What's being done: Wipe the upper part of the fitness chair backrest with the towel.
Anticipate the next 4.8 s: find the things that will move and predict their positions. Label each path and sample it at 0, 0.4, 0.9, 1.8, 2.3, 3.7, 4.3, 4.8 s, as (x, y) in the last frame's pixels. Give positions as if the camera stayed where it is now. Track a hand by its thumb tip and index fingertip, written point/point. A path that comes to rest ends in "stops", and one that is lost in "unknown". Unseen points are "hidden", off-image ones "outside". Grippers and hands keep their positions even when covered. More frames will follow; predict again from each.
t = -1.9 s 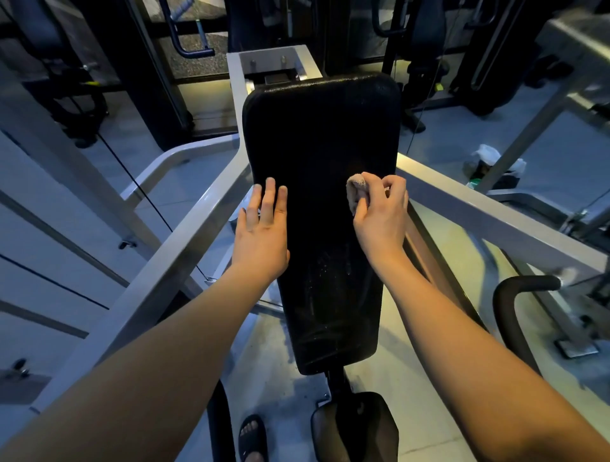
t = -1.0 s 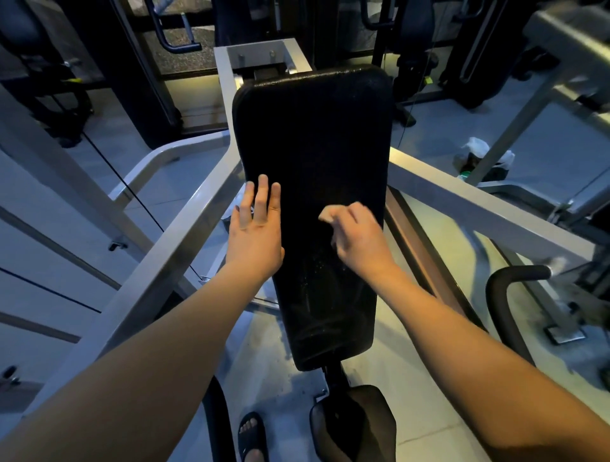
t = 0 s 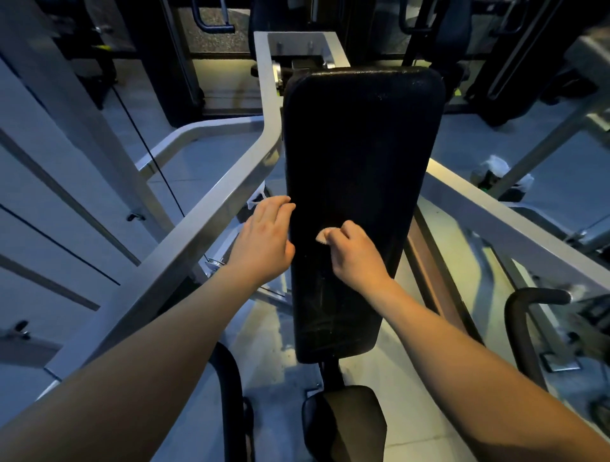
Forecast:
small beige towel: (324, 236) (315, 223) (298, 215) (281, 141) (277, 118) (281, 136) (309, 76) (300, 88)
left hand: (284, 239)/(290, 205) (281, 247)/(288, 202) (267, 238)/(274, 204) (260, 144)/(260, 131) (260, 118)/(262, 107) (272, 134)/(278, 125) (301, 112)/(311, 101) (287, 100)/(298, 91)
right hand: (334, 247)/(328, 237) (327, 233)/(318, 225) (316, 222)/(302, 219) (295, 149)/(293, 136) (282, 137)/(281, 123) (307, 151)/(324, 116) (330, 161)/(334, 122) (325, 164)/(332, 119)

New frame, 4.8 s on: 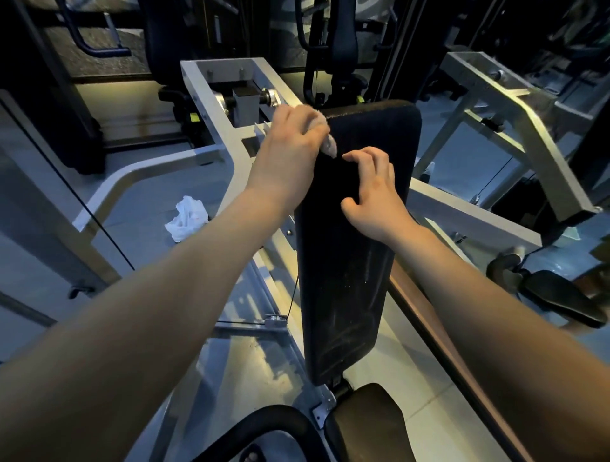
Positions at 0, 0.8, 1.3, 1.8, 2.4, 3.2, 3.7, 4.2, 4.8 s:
small beige towel: (323, 133) (321, 197) (293, 170) (296, 205) (299, 239) (303, 253) (302, 285) (301, 281) (299, 257)
left hand: (312, 146)/(319, 135) (312, 226)/(315, 218) (289, 184)/(296, 177) (287, 215)/(297, 208) (296, 256)/(307, 265) (307, 261)/(309, 273) (303, 288)/(312, 293) (299, 290)/(307, 294) (303, 266)/(294, 255)
right hand: (347, 198)/(346, 155) (349, 215)/(348, 160) (327, 222)/(343, 162) (330, 229)/(339, 168) (345, 244)/(342, 186) (357, 262)/(348, 209) (346, 264)/(344, 210) (344, 263)/(343, 211) (350, 265)/(347, 212)

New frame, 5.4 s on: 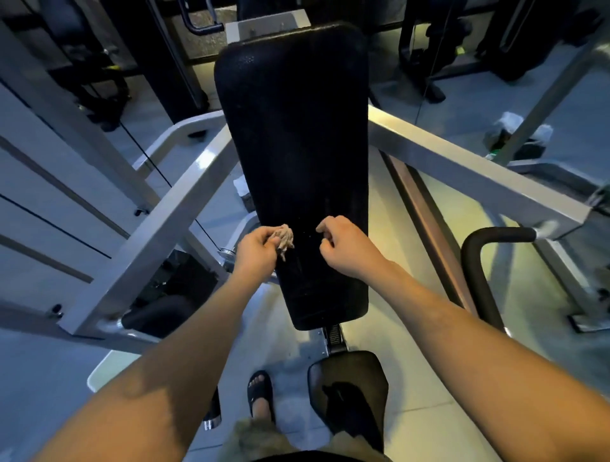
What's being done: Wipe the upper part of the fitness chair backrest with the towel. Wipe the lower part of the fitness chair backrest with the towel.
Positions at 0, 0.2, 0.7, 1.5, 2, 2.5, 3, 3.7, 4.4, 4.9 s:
small beige towel: (283, 239) (295, 250) (299, 270) (350, 282) (337, 226) (309, 232) (302, 212) (276, 219) (309, 200) (325, 200)
left hand: (274, 238)/(282, 234) (296, 255)/(297, 237) (284, 258)/(297, 262) (281, 282)/(285, 278) (265, 242)/(270, 247) (269, 252)/(279, 255) (261, 252)/(268, 241) stops
right hand: (322, 239)/(318, 228) (301, 238)/(305, 237) (301, 255)/(307, 257) (348, 279)/(346, 266) (343, 236)/(340, 218) (320, 240)/(311, 226) (309, 217)/(302, 201) (276, 228)/(269, 217) (309, 201)/(318, 191) (329, 202)/(338, 193)

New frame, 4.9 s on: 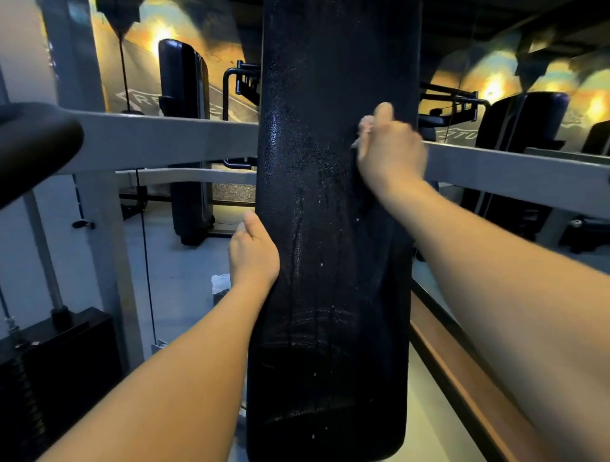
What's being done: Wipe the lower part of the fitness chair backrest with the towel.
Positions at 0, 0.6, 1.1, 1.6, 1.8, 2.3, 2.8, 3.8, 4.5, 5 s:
small beige towel: (364, 129) (310, 171) (354, 155) (363, 141) (357, 185) (368, 272) (365, 323) (383, 346) (436, 251) (385, 159)
left hand: (244, 209)/(249, 216) (243, 210)/(251, 220) (244, 209)/(251, 219) (245, 210)/(250, 219) (242, 209)/(239, 227) (364, 279)/(357, 244) (329, 299)/(337, 299) (366, 342)/(367, 297) (324, 201)/(316, 176) (305, 190)/(306, 138)
right hand: (372, 122)/(384, 119) (309, 174)/(318, 170) (358, 156)/(371, 149) (363, 143)/(374, 138) (358, 178)/(371, 181) (382, 251)/(371, 271) (391, 292)/(391, 319) (395, 312)/(379, 300) (444, 236)/(460, 227) (384, 171)/(385, 160)

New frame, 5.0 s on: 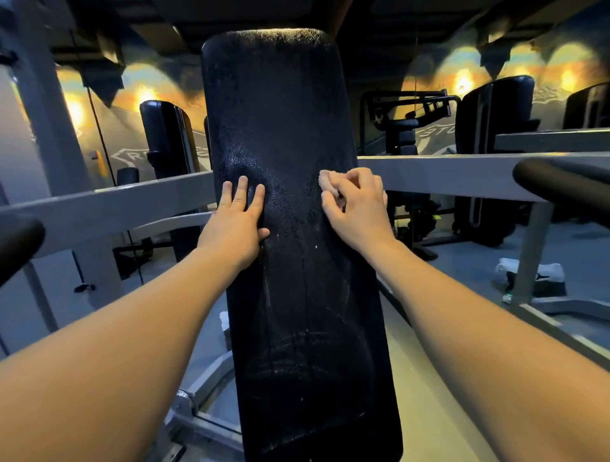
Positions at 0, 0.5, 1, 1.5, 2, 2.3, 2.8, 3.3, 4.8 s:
small beige towel: (330, 185) (335, 134) (304, 226) (304, 203) (333, 170) (336, 238) (371, 226) (365, 172) (359, 140)
left hand: (264, 225)/(257, 181) (263, 224)/(256, 181) (264, 224)/(256, 181) (263, 225)/(256, 182) (263, 223)/(256, 181) (261, 225)/(257, 181) (310, 236)/(299, 182) stops
right hand: (330, 196)/(331, 185) (347, 141)/(349, 137) (319, 235)/(307, 224) (319, 214)/(307, 199) (350, 190)/(348, 178) (356, 246)/(341, 237) (375, 223)/(362, 224) (364, 153)/(347, 182) (356, 133)/(348, 138)

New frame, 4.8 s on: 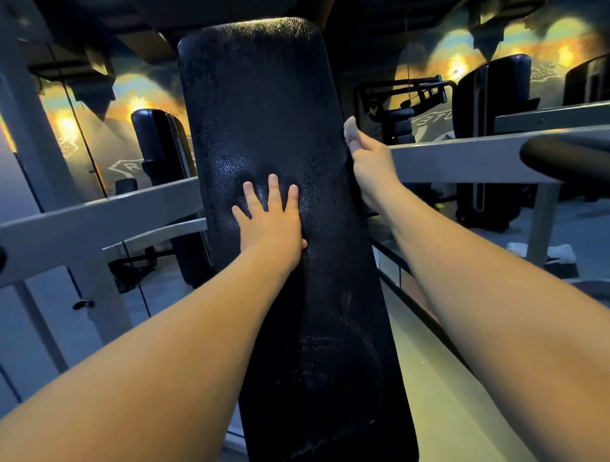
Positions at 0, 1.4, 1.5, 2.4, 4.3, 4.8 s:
small beige towel: (351, 131) (401, 351) (396, 331) (398, 346) outside outside
left hand: (302, 235)/(289, 180) (302, 236)/(289, 182) (303, 239)/(289, 184) (278, 375)/(253, 304) (270, 454)/(254, 385) (273, 454)/(253, 383)
right hand: (347, 124)/(339, 130) (401, 349)/(383, 359) (399, 330)/(386, 343) (404, 347)/(386, 351) outside outside

